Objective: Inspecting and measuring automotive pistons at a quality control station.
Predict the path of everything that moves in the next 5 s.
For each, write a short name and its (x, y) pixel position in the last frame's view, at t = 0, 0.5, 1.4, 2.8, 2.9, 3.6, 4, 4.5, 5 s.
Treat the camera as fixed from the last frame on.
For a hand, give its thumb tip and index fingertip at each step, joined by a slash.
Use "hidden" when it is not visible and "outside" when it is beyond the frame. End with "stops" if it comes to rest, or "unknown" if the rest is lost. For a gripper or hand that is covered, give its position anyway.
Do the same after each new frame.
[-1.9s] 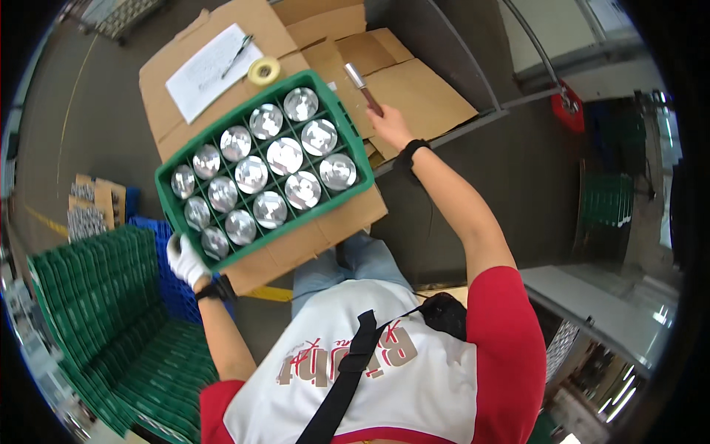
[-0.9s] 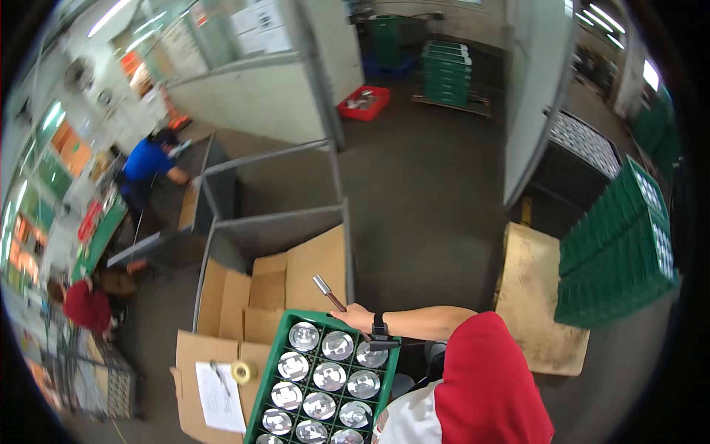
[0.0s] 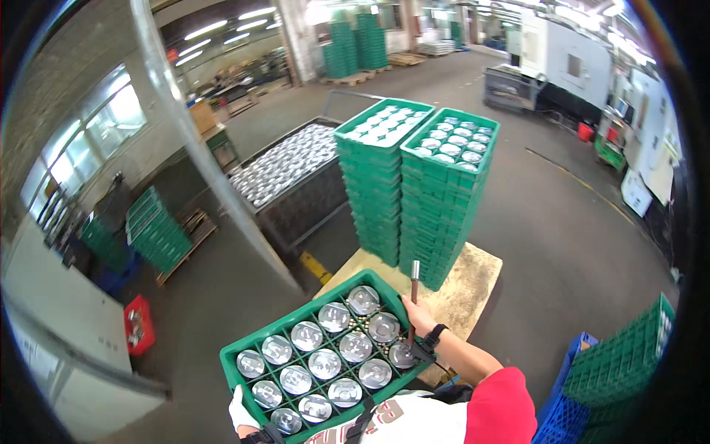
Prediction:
green crate of pistons: (322, 361) (342, 302) (446, 304) (475, 280) (473, 281) (474, 278) (462, 286) (466, 285) (423, 335)
steel plug gauge with brown handle: (414, 286) (451, 311) (513, 288) (493, 243) (495, 245) (492, 285) (496, 297) (510, 316) (506, 320)
left hand: (237, 387)/(249, 385) (277, 279)/(287, 284) (389, 313)/(384, 312) (436, 332)/(434, 333) (433, 334)/(431, 336) (431, 325)/(429, 329) (441, 320)/(439, 326) (440, 317)/(437, 321) (399, 371)/(396, 374)
right hand: (402, 296)/(400, 306) (437, 311)/(430, 318) (504, 293)/(499, 301) (489, 253)/(487, 252) (492, 254)/(489, 252) (487, 290)/(484, 290) (490, 301)/(491, 300) (500, 320)/(501, 318) (498, 326)/(499, 324)

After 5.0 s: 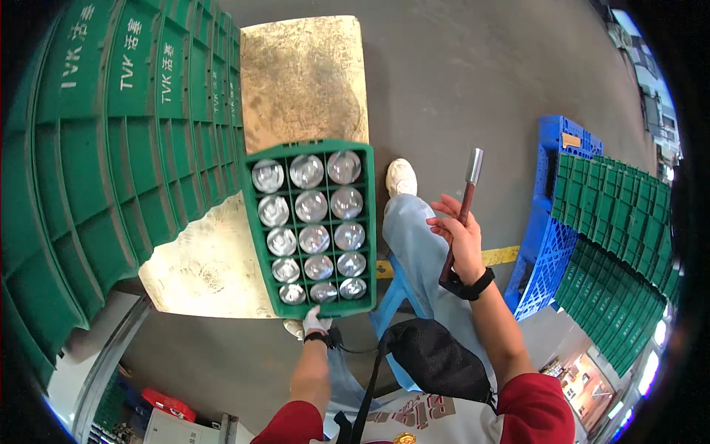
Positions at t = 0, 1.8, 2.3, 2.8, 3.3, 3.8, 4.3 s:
green crate of pistons: (313, 231) (325, 284) stops
steel plug gauge with brown handle: (469, 189) (335, 393) outside outside outside outside outside
gray metal cart lined with cardboard: hidden (406, 433) (406, 433) (406, 433) (406, 433) (416, 412) (420, 407)
left hand: (325, 302)/(325, 300) (508, 355)/(505, 351) (532, 363)/(529, 364) (537, 354)/(533, 356) (490, 377)/(485, 377) (432, 418)/(430, 416) outside
right hand: (455, 220)/(453, 199) (393, 382)/(379, 367) outside outside/(388, 443) outside outside outside

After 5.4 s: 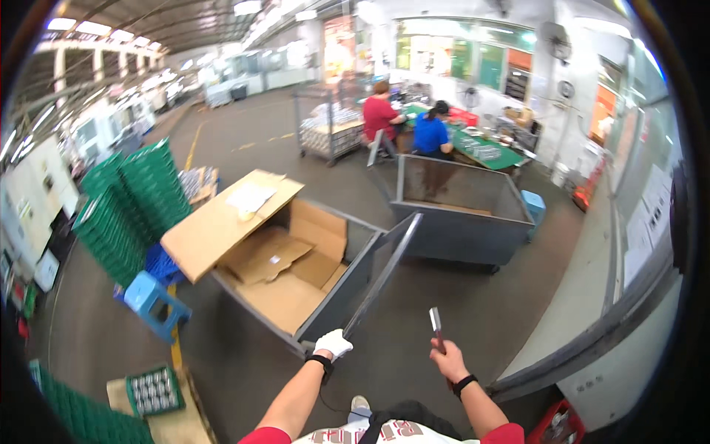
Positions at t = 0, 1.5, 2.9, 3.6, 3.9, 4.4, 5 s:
steel plug gauge with brown handle: (437, 330) (332, 328) (322, 268) (296, 239) (223, 240) (186, 215) (202, 211)
gray metal cart lined with cardboard: (291, 264) (255, 282) (277, 242) (147, 164) stops
left hand: (349, 345)/(343, 339) (192, 388)/(194, 384) (313, 295)/(308, 291) (165, 321)/(166, 322) (154, 301)/(155, 303) (133, 270)/(133, 272) (130, 229)/(132, 230)
right hand: (432, 351)/(433, 342) (336, 339)/(338, 330) (325, 278)/(327, 272) (295, 249)/(301, 249) (226, 244)/(228, 244) (187, 220)/(188, 222) (198, 219)/(199, 220)

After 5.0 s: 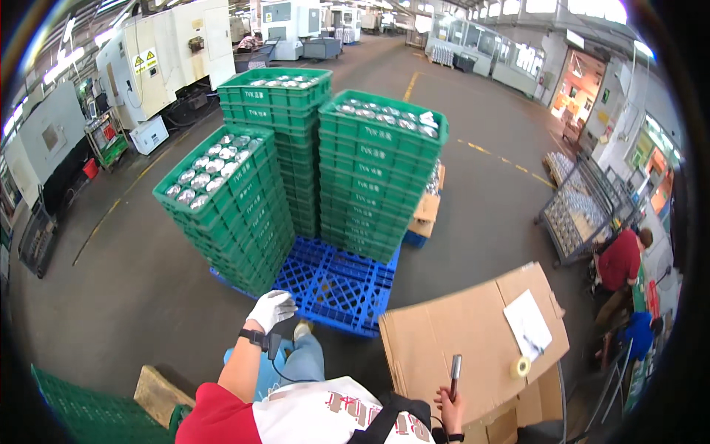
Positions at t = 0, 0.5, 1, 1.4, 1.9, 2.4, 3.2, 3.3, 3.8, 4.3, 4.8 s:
green crate of pistons: (215, 171) (208, 168) (210, 168) (215, 165) (216, 174) (216, 169) (219, 177) (220, 179) (222, 187) (224, 179) (224, 171)
steel plug gauge with brown handle: (455, 377) (386, 277) (384, 260) (409, 268) (353, 206) (265, 132) (273, 136) (278, 137) (307, 183) (294, 186) (302, 180)
silver aluminum piston: (200, 202) (197, 218) (198, 218) (204, 218) (228, 214) (226, 209) (226, 224) (222, 224) (178, 188) (184, 165) (193, 167)
left hand: (282, 295)/(284, 296) (171, 231)/(180, 229) (174, 229)/(183, 225) (177, 227)/(186, 223) (193, 257)/(198, 252) (170, 237)/(159, 229) (163, 231)/(162, 221) (162, 229)/(161, 218) (162, 219)/(165, 206) (177, 245)/(178, 243) (178, 242)/(176, 238)
right hand: (442, 390)/(440, 387) (384, 291)/(382, 290) (380, 276)/(378, 275) (405, 283)/(402, 282) (344, 221)/(343, 219) (257, 148)/(270, 146) (265, 154)/(273, 154) (270, 156)/(278, 157) (294, 200)/(300, 204) (301, 188)/(296, 180) (300, 180)/(293, 175)

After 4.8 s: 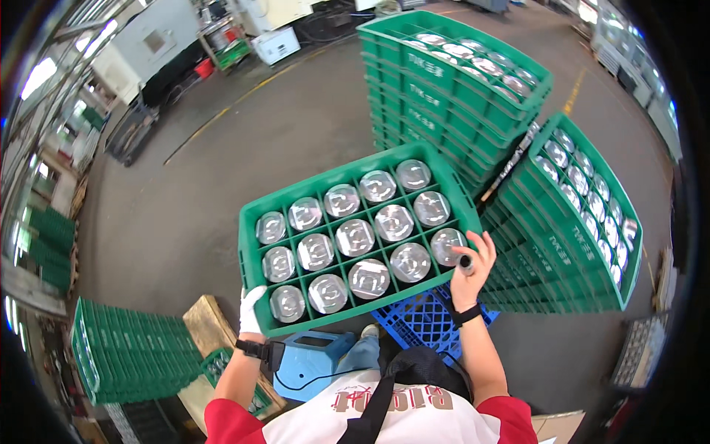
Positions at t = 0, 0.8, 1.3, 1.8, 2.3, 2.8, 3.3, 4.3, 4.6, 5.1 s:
green crate of pistons: (355, 238) (350, 242) (353, 245) (352, 241) (358, 240) (390, 263) (482, 433) outside outside outside
steel plug gauge with brown handle: (466, 264) (498, 201) (498, 223) (478, 220) (465, 180) (527, 229) outside outside outside outside
silver aluminum piston: (287, 303) (297, 315) (289, 309) (283, 308) (297, 303) (344, 365) (407, 433) (469, 437) (467, 434) (472, 443)
left hand: (265, 290)/(265, 271) (264, 253)/(256, 245) (261, 244)/(255, 237) (263, 264)/(262, 248) (259, 272)/(266, 264) (258, 270)/(269, 258) (418, 324)/(418, 323) (503, 404)/(503, 405) (500, 409)/(499, 409) (429, 363)/(424, 363)
right hand: (463, 260)/(457, 251) (486, 227)/(493, 215) (484, 247)/(491, 236) (478, 236)/(486, 227) (459, 204)/(462, 204) (508, 265)/(511, 256) outside/(500, 443) outside outside outside

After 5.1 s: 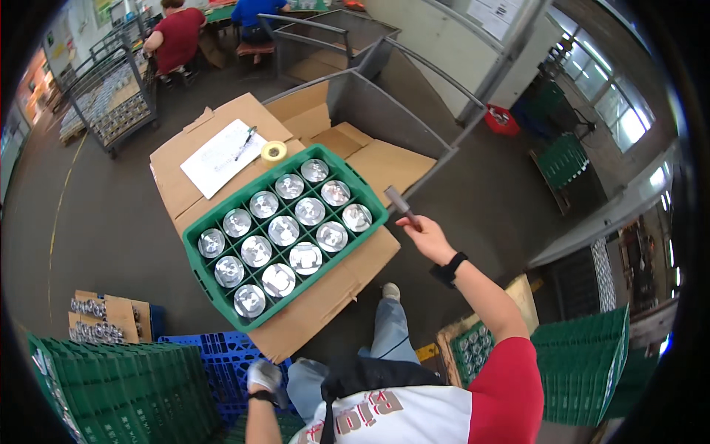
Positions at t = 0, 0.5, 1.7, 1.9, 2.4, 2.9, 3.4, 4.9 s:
steel plug gauge with brown handle: (403, 208) (353, 227) (373, 196) (378, 261) (402, 292) (401, 270) (361, 270) (362, 272)
silver aluminum piston: (250, 301) (250, 301) (250, 301) (250, 301) (250, 301) (250, 301) (241, 291) (313, 299)
left hand: (270, 362)/(275, 364) (416, 320)/(418, 323) (321, 341)/(312, 332) (367, 363)/(361, 346) (341, 340)/(333, 331) (344, 337)/(341, 330) (250, 296)/(230, 268) (323, 315)/(295, 313)
right hand: (406, 228)/(401, 225) (368, 233)/(362, 223) (374, 211)/(373, 205) (388, 261)/(381, 258) (411, 307)/(413, 312) (403, 287)/(402, 292) (370, 285)/(367, 282) (377, 288)/(370, 275)

